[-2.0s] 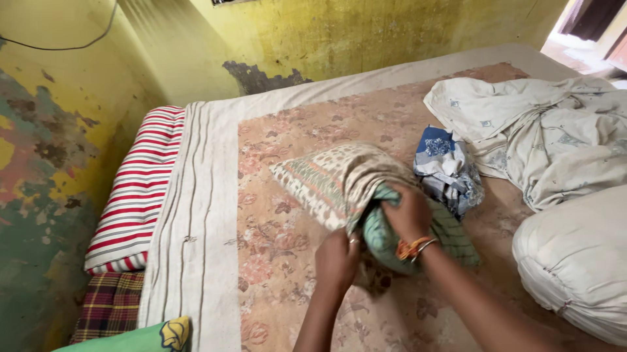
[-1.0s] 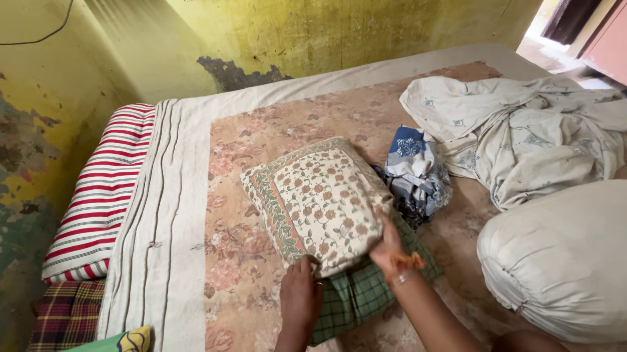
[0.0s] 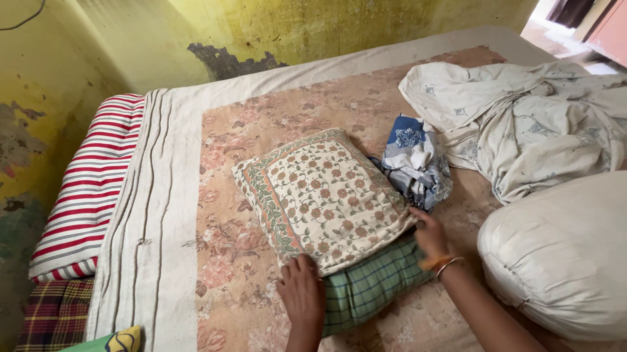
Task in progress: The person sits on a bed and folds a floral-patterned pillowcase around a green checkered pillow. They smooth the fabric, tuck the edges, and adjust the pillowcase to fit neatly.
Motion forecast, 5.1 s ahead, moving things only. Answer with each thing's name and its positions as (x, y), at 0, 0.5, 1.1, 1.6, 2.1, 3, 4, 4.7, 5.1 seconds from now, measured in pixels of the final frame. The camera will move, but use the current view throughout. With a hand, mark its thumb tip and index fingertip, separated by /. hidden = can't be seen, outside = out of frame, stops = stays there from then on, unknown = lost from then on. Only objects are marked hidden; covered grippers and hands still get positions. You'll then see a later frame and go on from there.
floral pillowcase: (321, 200) (321, 202) (324, 200) (319, 217) (320, 206) (320, 199) (338, 274) (338, 274) (337, 264)
green checkered pillow: (370, 279) (363, 281) (352, 261) (348, 304) (350, 285) (334, 260) hidden hidden hidden
left hand: (311, 279)/(303, 264) (308, 274)/(269, 258) (270, 264)/(256, 251) (269, 303)/(264, 308) (264, 288)/(282, 279) (280, 289)/(289, 279) outside/(252, 346) outside/(290, 344) (266, 324)/(282, 322)
right hand: (416, 227)/(414, 212) (410, 221)/(414, 215) (411, 217)/(402, 217) (405, 257)/(391, 257) (415, 261)/(403, 261) (408, 244)/(404, 245) (456, 293)/(445, 267) (422, 319)/(408, 291) (396, 325)/(370, 281)

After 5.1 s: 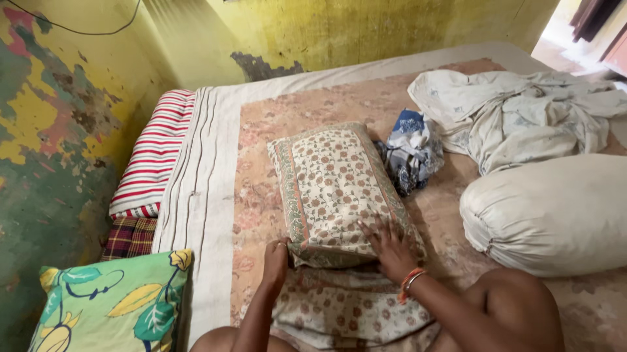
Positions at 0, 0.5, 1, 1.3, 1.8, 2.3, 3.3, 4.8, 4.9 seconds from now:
floral pillowcase: (339, 207) (338, 218) (341, 212) (329, 193) (336, 190) (333, 201) (331, 204) (329, 186) (334, 191)
left hand: (283, 245)/(295, 245) (294, 295)/(294, 297) (296, 186)/(279, 170) (322, 157)/(305, 138) (328, 176)/(313, 159) (294, 203)/(277, 215) (270, 228)/(260, 248) (287, 221)/(277, 203) (285, 222)/(277, 205)
right hand: (381, 256)/(363, 223) (397, 266)/(389, 265) (344, 168)/(349, 152) (336, 146)/(341, 124) (347, 168)/(361, 149) (367, 186)/(384, 199) (412, 189)/(430, 189) (273, 118)/(279, 97) (267, 162)/(275, 141)

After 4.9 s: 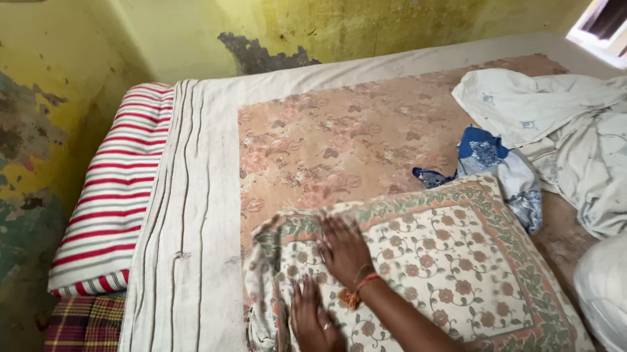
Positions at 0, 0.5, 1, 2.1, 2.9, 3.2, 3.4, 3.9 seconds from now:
floral pillowcase: (407, 274) (401, 277) (403, 277) (416, 284) (397, 282) (389, 280) (393, 287) (393, 284)
left hand: (325, 308)/(311, 278) (310, 297)/(307, 275) (358, 307)/(328, 277) (362, 294)/(320, 282) (356, 291)/(317, 276) (353, 291)/(315, 275) stops
right hand: (305, 232)/(314, 195) (335, 280)/(342, 241) outside/(370, 330) (473, 155)/(475, 127) (489, 231)/(501, 205) outside (510, 255)/(529, 229) (522, 272)/(544, 240)

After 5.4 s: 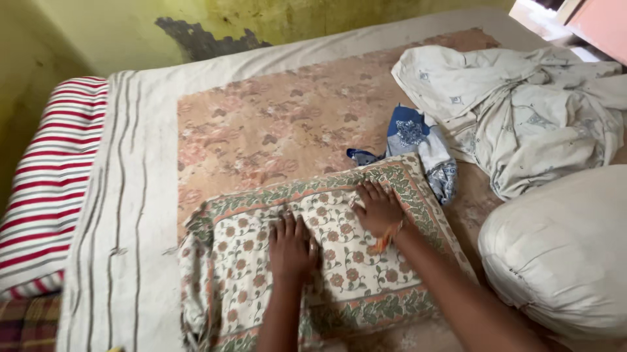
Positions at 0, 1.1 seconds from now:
floral pillowcase: (323, 256) (335, 264)
left hand: (311, 234)/(296, 216) (273, 245)/(255, 224)
right hand: (355, 206)/(362, 186) (284, 235)/(288, 210)

